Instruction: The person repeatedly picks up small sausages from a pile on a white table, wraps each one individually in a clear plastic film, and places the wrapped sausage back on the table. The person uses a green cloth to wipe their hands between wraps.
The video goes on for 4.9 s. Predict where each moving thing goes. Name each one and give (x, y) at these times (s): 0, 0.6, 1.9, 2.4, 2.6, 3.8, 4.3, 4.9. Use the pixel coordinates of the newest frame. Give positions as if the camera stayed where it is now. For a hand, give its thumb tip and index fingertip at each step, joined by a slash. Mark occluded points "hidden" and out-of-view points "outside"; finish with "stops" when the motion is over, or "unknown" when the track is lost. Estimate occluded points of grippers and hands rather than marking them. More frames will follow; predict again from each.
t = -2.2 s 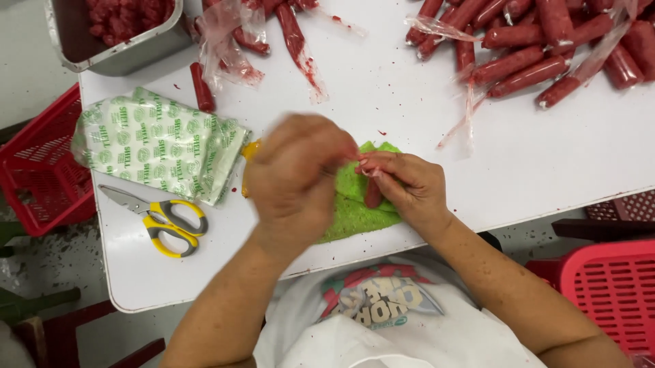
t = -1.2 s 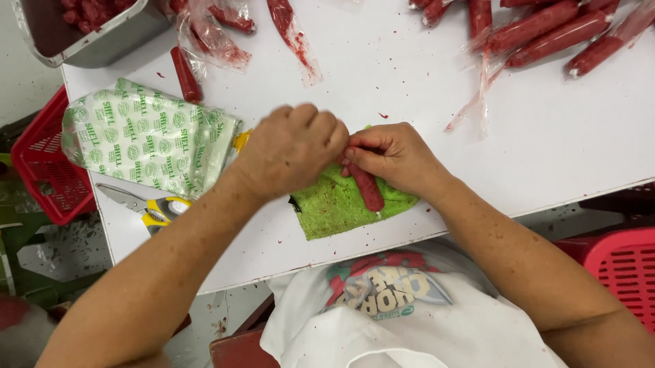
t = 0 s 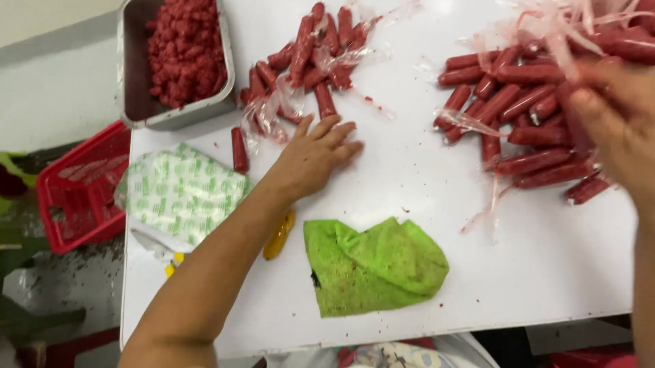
red sausage in clear film: (325, 102) (392, 194) (382, 274) (375, 302) (364, 301) (273, 296) (233, 205) (376, 286)
left hand: (340, 157)/(362, 144) (387, 138)/(394, 155) (387, 300)/(391, 274) (387, 318)/(383, 318) (377, 334)/(370, 265) (264, 296)/(277, 293) (187, 206)/(199, 196) (263, 307)/(269, 293)
right hand: (574, 89)/(566, 77) (408, 201)/(397, 217) (410, 278)/(428, 216) (412, 294)/(401, 298) (383, 303)/(382, 307) (126, 58)/(107, 74) (208, 212)/(212, 234) (371, 265)/(370, 278)

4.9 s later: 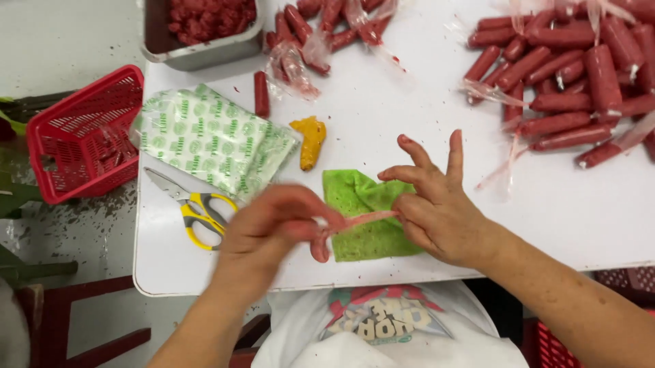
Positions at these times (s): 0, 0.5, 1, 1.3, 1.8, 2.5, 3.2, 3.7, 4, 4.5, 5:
red sausage in clear film: (411, 223) (398, 220) (408, 275) (372, 199) (391, 224) (410, 228) (547, 40) stops
red sausage in clear film: hidden hidden hidden hidden hidden hidden (459, 128) (436, 197) (412, 246) (380, 214) (400, 218)
left hand: (315, 226)/(322, 214) (357, 290)/(359, 285) (366, 266)/(373, 262) (403, 225)/(410, 236) (405, 248)/(387, 214) (399, 171)/(389, 176) (447, 51)/(456, 64) (329, 206)/(387, 230) (387, 291)/(387, 294) (402, 217)/(408, 227) (385, 212)/(381, 224)
right hand: (406, 206)/(404, 218) (406, 248)/(390, 254) (407, 277)/(405, 286) (402, 203)/(405, 207) (396, 233)/(382, 236) (402, 201)/(391, 212) (438, 89)/(428, 111) (413, 226)/(402, 229) (418, 286)/(406, 288) (410, 195)/(410, 200) (411, 223)/(392, 220)

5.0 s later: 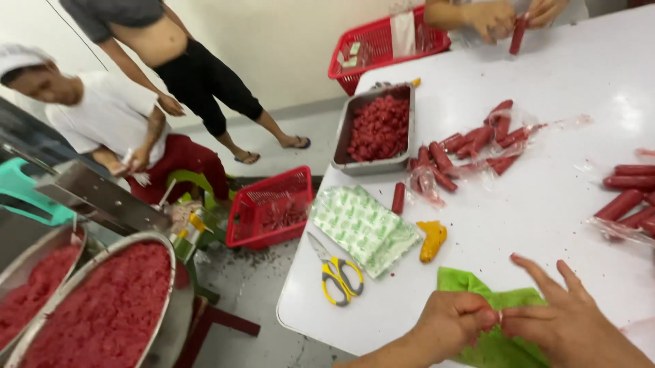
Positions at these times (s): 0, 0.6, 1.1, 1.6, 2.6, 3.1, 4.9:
red sausage in clear film: (512, 322) (516, 318) (535, 319) (624, 289) outside stops
red sausage in clear film: hidden hidden hidden hidden (486, 164) (484, 166) (489, 316)
left hand: (497, 315)/(492, 326) (525, 351)/(502, 319) (525, 290)/(533, 288) (473, 175)/(483, 177) (500, 210)/(502, 210) (406, 207)/(410, 196) unknown
right hand: (530, 344)/(507, 332) (512, 313)/(512, 301) (515, 307)/(534, 289) (610, 273)/(593, 274) (609, 262)/(593, 241) (469, 205)/(470, 199) (471, 359)/(465, 355)

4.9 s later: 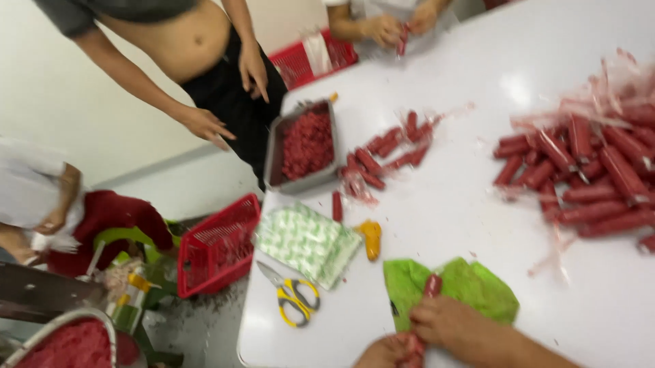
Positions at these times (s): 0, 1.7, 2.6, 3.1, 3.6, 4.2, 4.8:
red sausage in clear film: (430, 294) (456, 288) outside hidden hidden hidden hidden
red sausage in clear film: hidden hidden hidden (398, 158) (435, 262) (460, 355) (421, 266)
right hand: (423, 339)/(418, 337) (446, 289)/(448, 278) (603, 133)/(639, 118) (476, 224)/(464, 203) (446, 263)/(441, 274) outside (446, 282)/(446, 284)

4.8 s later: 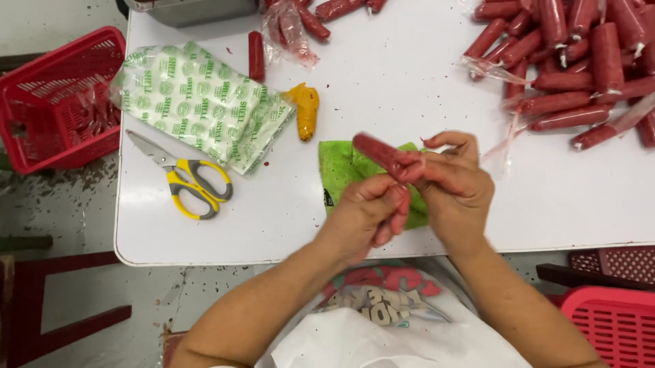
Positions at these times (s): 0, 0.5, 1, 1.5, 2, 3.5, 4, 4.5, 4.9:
red sausage in clear film: (379, 153) (401, 195) (421, 185) (417, 176) outside stops
red sausage in clear film: (338, 8) (338, 8) (338, 8) (338, 8) (388, 11) (401, 282) (389, 173) (407, 202) (425, 194)
left hand: (402, 190)/(407, 204) (416, 238)/(396, 191) (405, 190)/(385, 158) (394, 106)/(403, 111) (381, 30)/(378, 22) (385, 247)/(382, 247) (391, 198)/(383, 218) (410, 212)/(383, 199) (399, 192)/(407, 191)
right hand: (408, 174)/(406, 177) (406, 199)/(395, 208) (396, 184)/(419, 165) (414, 149)/(400, 164) (472, 95)/(471, 80) (428, 277)/(425, 277) (417, 189)/(407, 190) (407, 212)/(390, 203) (399, 197)/(413, 176)

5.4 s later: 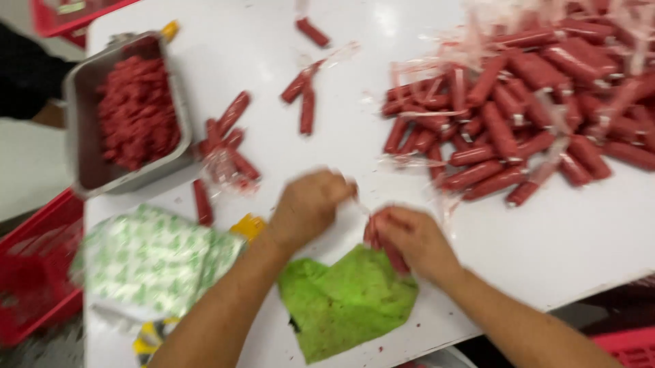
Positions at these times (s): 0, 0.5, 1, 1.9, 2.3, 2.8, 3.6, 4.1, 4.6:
red sausage in clear film: (392, 251) (457, 90) hidden hidden hidden hidden hidden hidden hidden
red sausage in clear film: (307, 110) (362, 161) (375, 278) outside (328, 341) (348, 324) (357, 290) (425, 219) hidden
red sausage in clear film: (298, 85) (298, 85) (298, 85) (298, 85) (298, 85) (298, 85) (298, 85) (298, 85) (349, 142)
left hand: (330, 186)/(347, 184) (355, 183)/(347, 166) (367, 251)/(389, 263) outside (355, 311)/(363, 332) (331, 324)/(335, 332) (341, 300)/(347, 293) (297, 149)/(312, 153) (338, 146)/(340, 133)
right hand: (379, 222)/(374, 235) (399, 178)/(392, 166) (374, 269)/(367, 278) outside (352, 315)/(353, 305) (346, 326)/(347, 334) (345, 295)/(356, 269) (408, 198)/(404, 206) (400, 151)/(386, 146)

